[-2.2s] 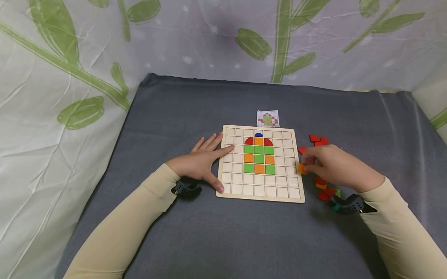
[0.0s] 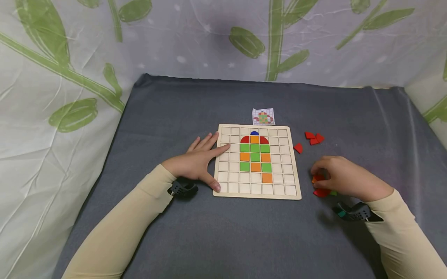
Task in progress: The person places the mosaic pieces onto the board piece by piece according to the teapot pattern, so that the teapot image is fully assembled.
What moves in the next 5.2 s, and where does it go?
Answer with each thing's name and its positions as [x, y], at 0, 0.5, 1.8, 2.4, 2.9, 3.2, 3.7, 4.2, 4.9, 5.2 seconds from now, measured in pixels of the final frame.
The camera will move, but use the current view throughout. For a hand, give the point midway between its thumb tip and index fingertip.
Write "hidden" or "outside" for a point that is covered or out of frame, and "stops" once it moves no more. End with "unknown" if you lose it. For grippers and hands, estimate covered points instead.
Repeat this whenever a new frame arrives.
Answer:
green square tile: [333, 193] hidden [331, 188] [329, 187] [324, 183] [304, 179] [265, 173] [256, 177] stops
orange square tile: [314, 181] [307, 177] [303, 176] [303, 176] [303, 176] hidden hidden hidden hidden hidden
red quarter-circle tile: [318, 177] [310, 175] stops
right hand: [305, 183] [298, 176] [321, 190] [319, 191] [325, 186] [305, 182] [261, 176] [253, 178] [257, 180] [283, 175]

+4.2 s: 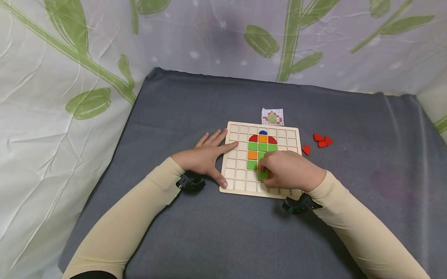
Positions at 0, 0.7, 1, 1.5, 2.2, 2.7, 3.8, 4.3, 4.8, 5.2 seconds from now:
orange square tile: hidden hidden hidden [309, 177] [310, 171] [310, 162] [252, 175] stops
right hand: [259, 177] [264, 178] [290, 176] [301, 180] [305, 174] [304, 163] [246, 176] [247, 177] [274, 158] [298, 148]

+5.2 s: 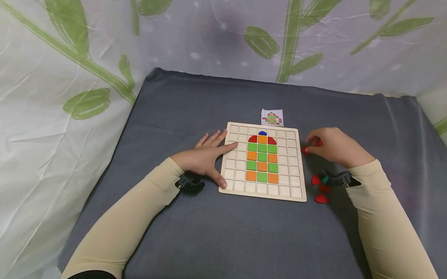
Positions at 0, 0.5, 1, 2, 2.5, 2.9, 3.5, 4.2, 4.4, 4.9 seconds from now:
red quarter-circle tile: [305, 151] [306, 149] [295, 145] [282, 150] stops
red quarter-circle tile: hidden hidden hidden hidden [316, 137] [315, 138] [295, 157] [292, 160] stops
right hand: [298, 149] [296, 152] [286, 149] [291, 141] [308, 138] [304, 142] [285, 160] [301, 149] [313, 144] [312, 149]

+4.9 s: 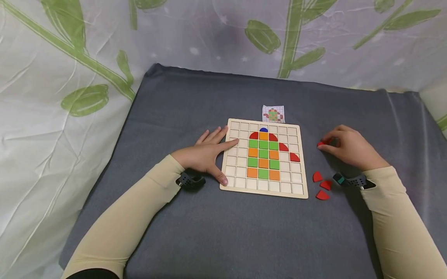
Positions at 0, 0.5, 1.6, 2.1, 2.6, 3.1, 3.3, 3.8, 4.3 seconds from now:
red quarter-circle tile: [321, 143] [312, 150] [294, 167] stops
red quarter-circle tile: [330, 138] [330, 138] [330, 138] [330, 138] [329, 138] [320, 146] [309, 153] [286, 178] [284, 177]
right hand: [314, 146] [302, 153] [287, 171] [295, 159] [321, 140] [311, 148] [300, 156] [279, 181] [279, 180]

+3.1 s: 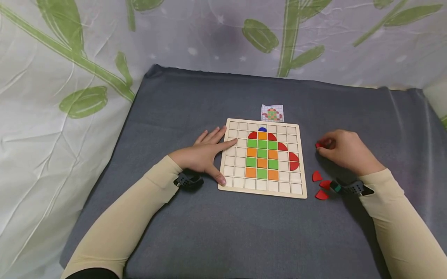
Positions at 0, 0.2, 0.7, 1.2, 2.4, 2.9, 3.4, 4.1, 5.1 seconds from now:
red quarter-circle tile: [319, 145] [308, 153] [285, 178] stops
red quarter-circle tile: [316, 177] [316, 177] [316, 177] [316, 177] [316, 177] [314, 175] [298, 157] [235, 148] [231, 152]
right hand: [311, 147] [299, 155] [278, 181] [278, 179] [312, 183] [305, 177] [291, 161] [231, 148] [241, 153]

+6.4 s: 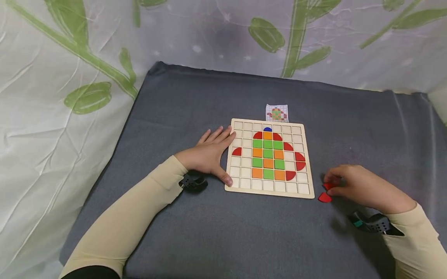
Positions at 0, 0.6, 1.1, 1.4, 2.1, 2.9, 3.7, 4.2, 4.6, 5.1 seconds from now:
red quarter-circle tile: [329, 186] [294, 165] [256, 152] [248, 150] [246, 153] [246, 153] [246, 153] [246, 153] [246, 153] hidden
red quarter-circle tile: [325, 198] [325, 198] hidden hidden hidden hidden [324, 198] [274, 175] [251, 160] [246, 159]
right hand: [318, 189] [286, 168] [251, 153] [242, 150] [244, 151] [309, 195] [311, 198] [265, 177] [244, 162] [238, 162]

